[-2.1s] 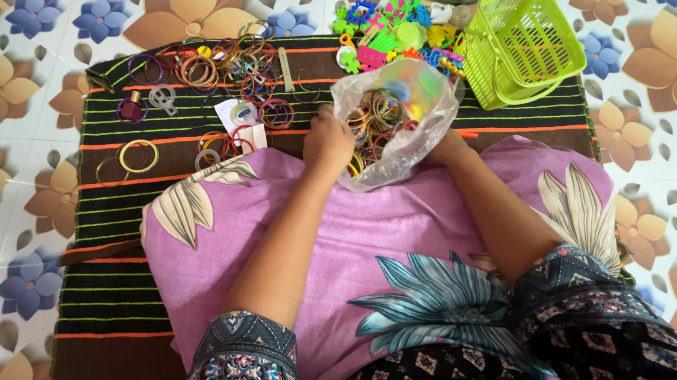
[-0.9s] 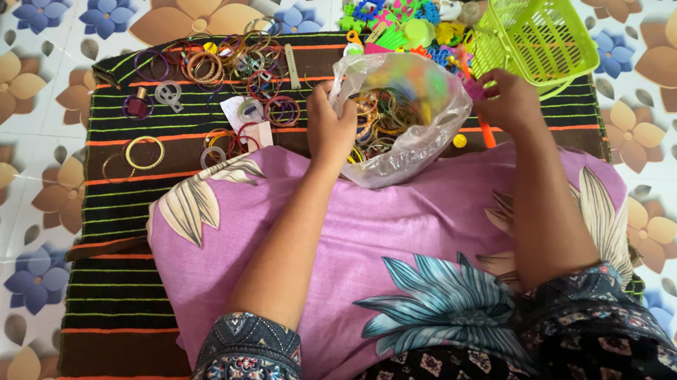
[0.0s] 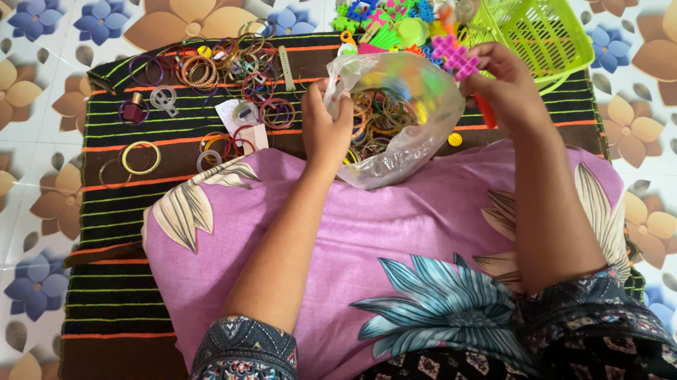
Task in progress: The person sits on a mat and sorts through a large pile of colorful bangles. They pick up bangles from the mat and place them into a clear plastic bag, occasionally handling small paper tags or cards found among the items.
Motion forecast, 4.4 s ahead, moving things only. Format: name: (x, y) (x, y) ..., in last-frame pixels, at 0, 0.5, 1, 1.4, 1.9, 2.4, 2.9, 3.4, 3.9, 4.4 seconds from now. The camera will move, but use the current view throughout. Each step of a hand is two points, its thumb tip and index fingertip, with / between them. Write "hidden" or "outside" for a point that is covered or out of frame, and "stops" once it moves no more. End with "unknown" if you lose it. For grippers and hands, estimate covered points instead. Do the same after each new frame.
orange plastic stick: (472, 82) (451, 121) (462, 85) stops
small metal ring: hidden hidden hidden hidden (467, 63) (433, 62) (287, 66) hidden hidden hidden
bunch of bangles with pale pink paper card: (251, 139) (251, 139) (251, 139) (251, 139) (251, 139) (251, 139) hidden hidden hidden (261, 111)
left hand: (346, 96)/(329, 83) (348, 98)/(331, 84) (349, 101)/(333, 85) (351, 103)/(334, 87) (348, 102)/(332, 87) (348, 99)/(330, 83) (256, 48)/(261, 45) (221, 61)/(232, 65) (214, 61)/(228, 69) (180, 67)/(182, 65)
right hand: (467, 82)/(469, 61) (463, 99)/(467, 85) (428, 139)/(435, 128) (432, 152)/(432, 145) (470, 67)/(475, 62) (437, 66)/(438, 57) (301, 69)/(291, 61) (271, 118)/(268, 104) (253, 117)/(258, 107) (264, 118)/(274, 115)

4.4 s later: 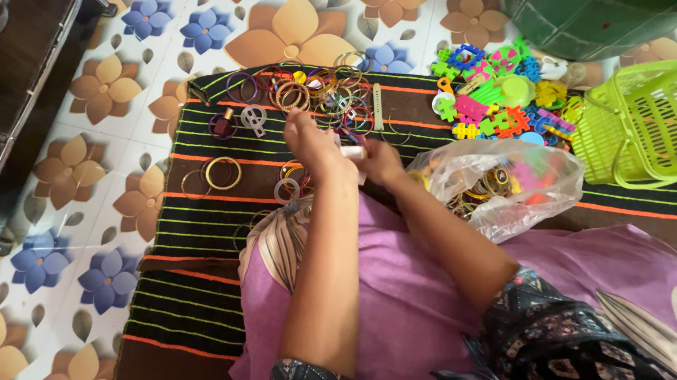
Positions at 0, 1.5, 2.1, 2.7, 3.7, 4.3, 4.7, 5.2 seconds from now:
bunch of bangles with pale pink paper card: (352, 154) (534, 218) (534, 208) (542, 205) (517, 194) (505, 186) (494, 181) (510, 183)
thin reddish bangle: hidden hidden hidden (567, 193) (568, 184) (558, 179) (539, 197) (540, 201)
left hand: (300, 114)/(297, 108) (520, 218)/(522, 193) (512, 204)/(511, 191) (521, 205)/(521, 190) (505, 193)/(503, 179) (492, 182)/(489, 168) (480, 177)/(478, 165) (494, 182)/(492, 169)
right hand: (351, 161)/(360, 157) (553, 213)/(538, 191) (572, 198)/(555, 195) (599, 179)/(572, 180) (603, 176)/(583, 172) (602, 183)/(588, 173) (552, 223)/(549, 214) (559, 222)/(545, 206)

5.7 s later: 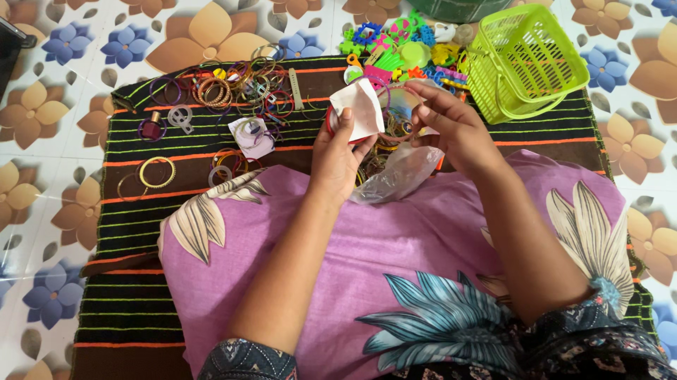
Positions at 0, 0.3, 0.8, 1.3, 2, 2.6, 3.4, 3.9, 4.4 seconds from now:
bunch of bangles with pale pink paper card: (357, 111) (365, 112) (371, 108) (385, 112) (366, 110) (383, 116) (364, 106) (374, 114) (361, 113)
thin reddish bangle: (400, 114) (403, 115) (400, 120) (405, 119) (403, 115) (444, 97) (447, 99) (418, 121) (409, 125)
left hand: (346, 113)/(353, 107) (355, 115)/(362, 107) (361, 116)/(369, 108) (376, 121)/(378, 120) (356, 115)/(364, 112) (373, 120)/(382, 122) (353, 113)/(365, 115) (365, 116)/(377, 111) (351, 116)/(361, 118)
right hand: (423, 111)/(409, 87) (425, 109)/(413, 91) (422, 112)/(410, 99) (424, 112)/(412, 99) (428, 107)/(416, 94) (457, 97)/(454, 66) (468, 86)/(453, 63) (431, 103)/(410, 91) (419, 114)/(407, 108)

